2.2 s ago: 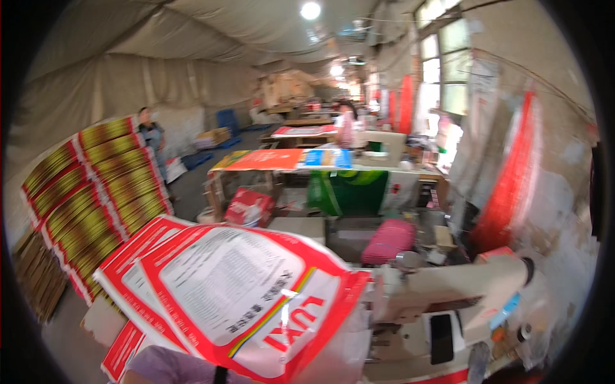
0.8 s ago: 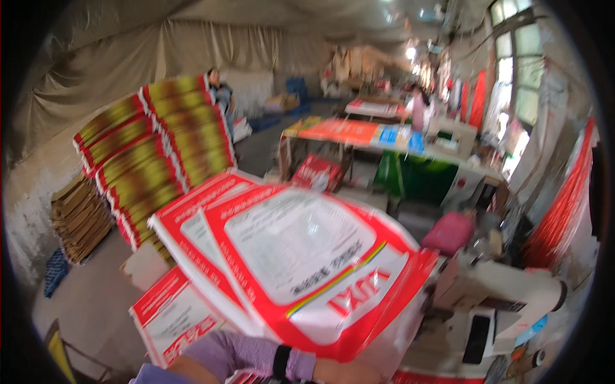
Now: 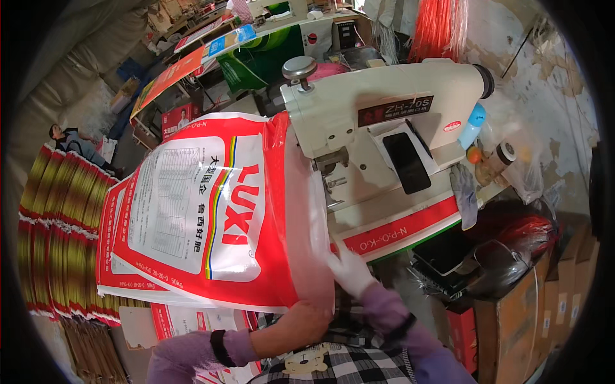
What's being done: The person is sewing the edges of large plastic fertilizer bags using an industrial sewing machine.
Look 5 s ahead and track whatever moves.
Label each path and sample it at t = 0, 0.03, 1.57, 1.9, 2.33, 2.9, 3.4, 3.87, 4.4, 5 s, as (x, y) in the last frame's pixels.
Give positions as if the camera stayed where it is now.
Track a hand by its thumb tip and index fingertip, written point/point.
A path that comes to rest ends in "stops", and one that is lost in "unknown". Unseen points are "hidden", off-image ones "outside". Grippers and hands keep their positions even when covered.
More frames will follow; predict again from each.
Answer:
red and white LUXI fertilizer bag: (213, 211) (209, 213) (188, 212) (169, 214) (186, 208) (184, 217) (187, 224) (180, 202) (137, 232) (134, 286)
left hand: (319, 326)/(324, 314) (320, 326)/(324, 315) (87, 238)/(83, 210) (306, 196)/(305, 177) (307, 212)/(307, 183) (293, 202)/(296, 192) (324, 270)/(331, 256) (158, 305)/(156, 284) (173, 322)/(182, 313) outside
right hand: (330, 255)/(334, 235) (325, 247)/(332, 225) (293, 306)/(282, 293) (298, 318)/(291, 310) (304, 315)/(313, 313) (306, 314)/(325, 313) (332, 300)/(337, 299) (300, 285)/(298, 278) (241, 292)/(234, 287) (225, 263)/(227, 258)

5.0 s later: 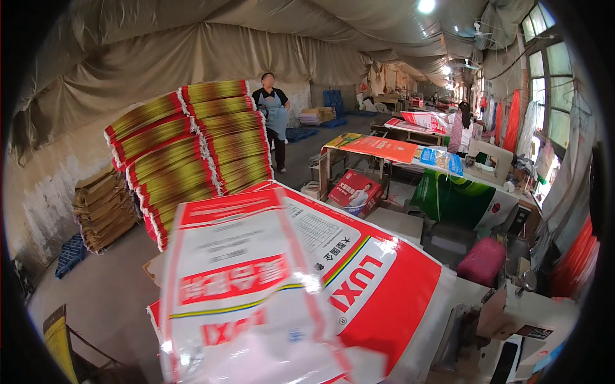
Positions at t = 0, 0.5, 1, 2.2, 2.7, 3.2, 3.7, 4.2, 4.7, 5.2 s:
red and white LUXI fertilizer bag: (245, 293) (185, 349) (212, 351) (261, 379) stops
red and white LUXI fertilizer bag: (356, 269) (356, 269) (356, 269) (336, 279) (331, 288) (318, 319) (314, 309) (278, 287) (357, 308) (360, 353)
left hand: outside outside outside (376, 359)/(378, 346) (362, 368)/(349, 370) outside (213, 382)/(220, 378) (291, 214)/(291, 213) (449, 325)/(449, 327) (425, 329)/(437, 328)
right hand: (346, 356)/(346, 351) (294, 360)/(297, 358) (309, 368)/(310, 366) (396, 366)/(407, 359) outside/(354, 380) (431, 340)/(443, 337) (424, 345)/(427, 340) outside outside outside

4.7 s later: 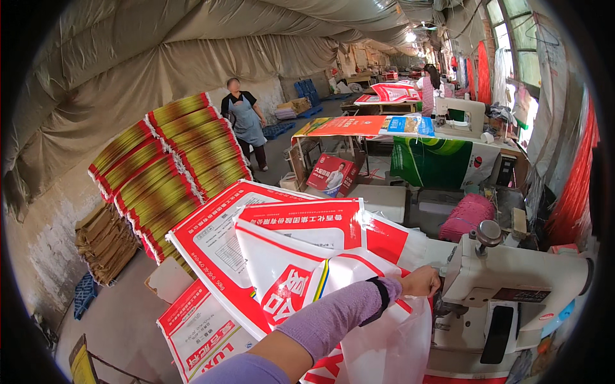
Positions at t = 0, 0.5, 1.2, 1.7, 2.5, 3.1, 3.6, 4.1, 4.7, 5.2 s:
red and white LUXI fertilizer bag: (322, 283) (316, 327) (363, 252) (358, 271) (353, 264) (344, 266) (334, 275) (345, 270) (353, 266) (323, 274)
left hand: (429, 293)/(430, 295) (402, 299)/(416, 297) (368, 293)/(382, 286) outside/(369, 373) outside outside outside (372, 322)/(376, 305) (424, 373)/(436, 362) outside
right hand: outside outside (409, 355)/(414, 342) (377, 359)/(383, 344) (378, 379)/(383, 366) outside outside/(371, 382) outside/(391, 378) (394, 361)/(400, 351) (402, 362)/(414, 351)

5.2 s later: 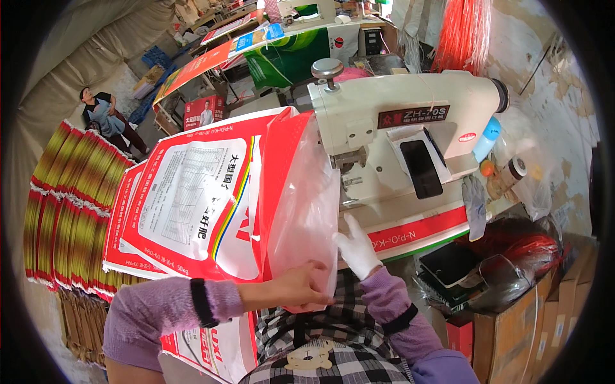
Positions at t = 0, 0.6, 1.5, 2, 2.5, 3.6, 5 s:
red and white LUXI fertilizer bag: (231, 202) (240, 202) (241, 204) (260, 179) (255, 178) (218, 204) (248, 196)
left hand: (334, 293)/(325, 269) (327, 304)/(328, 280) (327, 326)/(325, 319) (244, 219)/(253, 217) (156, 160)/(163, 138) (328, 186)/(331, 179) (196, 285)/(177, 252)
right hand: (337, 234)/(345, 219) (340, 274)/(329, 266) (342, 258)/(349, 242) (333, 242)/(342, 210) (327, 221)/(332, 202) (326, 302)/(322, 304) (337, 265)/(343, 267)

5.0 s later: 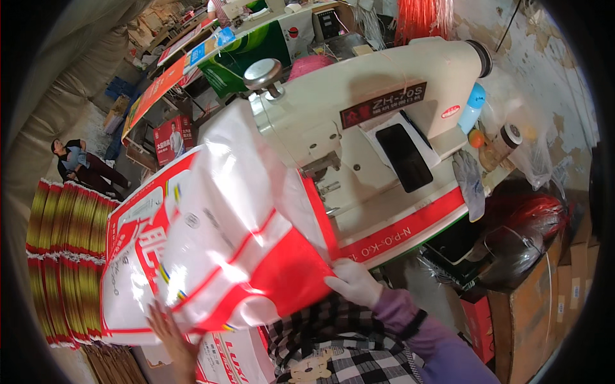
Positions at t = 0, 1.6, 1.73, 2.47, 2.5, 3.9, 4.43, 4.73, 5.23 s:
red and white LUXI fertilizer bag: (216, 240) outside outside (143, 382) stops
red and white LUXI fertilizer bag: (149, 197) (149, 197) (149, 197) (149, 197) (149, 197) (131, 277) (138, 290) (129, 305) (113, 320)
left hand: (197, 331)/(167, 308) outside outside (280, 294)/(272, 283) (292, 277)/(283, 266) (243, 284)/(244, 291) (238, 361)/(239, 353) outside outside
right hand: (327, 285)/(335, 282) (263, 327)/(261, 327) (268, 314)/(269, 316) (285, 362)/(285, 359) (291, 364)/(289, 360) (257, 299)/(250, 295) (252, 259)/(257, 256) (252, 238)/(258, 231) (270, 233)/(270, 230)

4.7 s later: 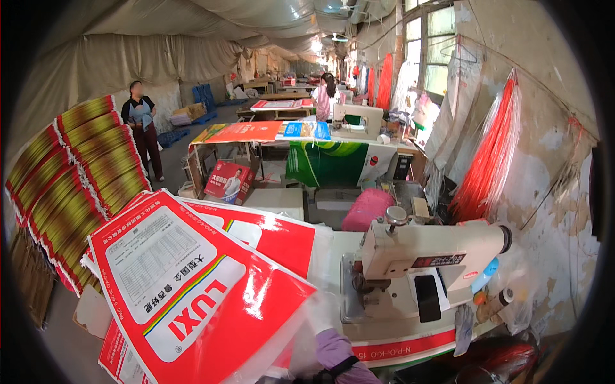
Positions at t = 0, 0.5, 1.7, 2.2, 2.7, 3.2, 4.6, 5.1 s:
red and white LUXI fertilizer bag: (192, 293) (178, 284) (227, 299) (272, 332) (272, 296) (255, 286) (244, 292) (251, 285)
left hand: outside outside (226, 217)/(233, 212) (331, 285)/(334, 286) (332, 294)/(337, 290) (273, 365)/(279, 354) (321, 383)/(317, 377) (315, 383)/(314, 371)
right hand: (293, 308)/(298, 305) (308, 312)/(307, 310) (318, 362)/(318, 351) outside outside/(344, 373) (329, 333)/(324, 322) (327, 321)/(328, 318) (333, 345)/(334, 333)

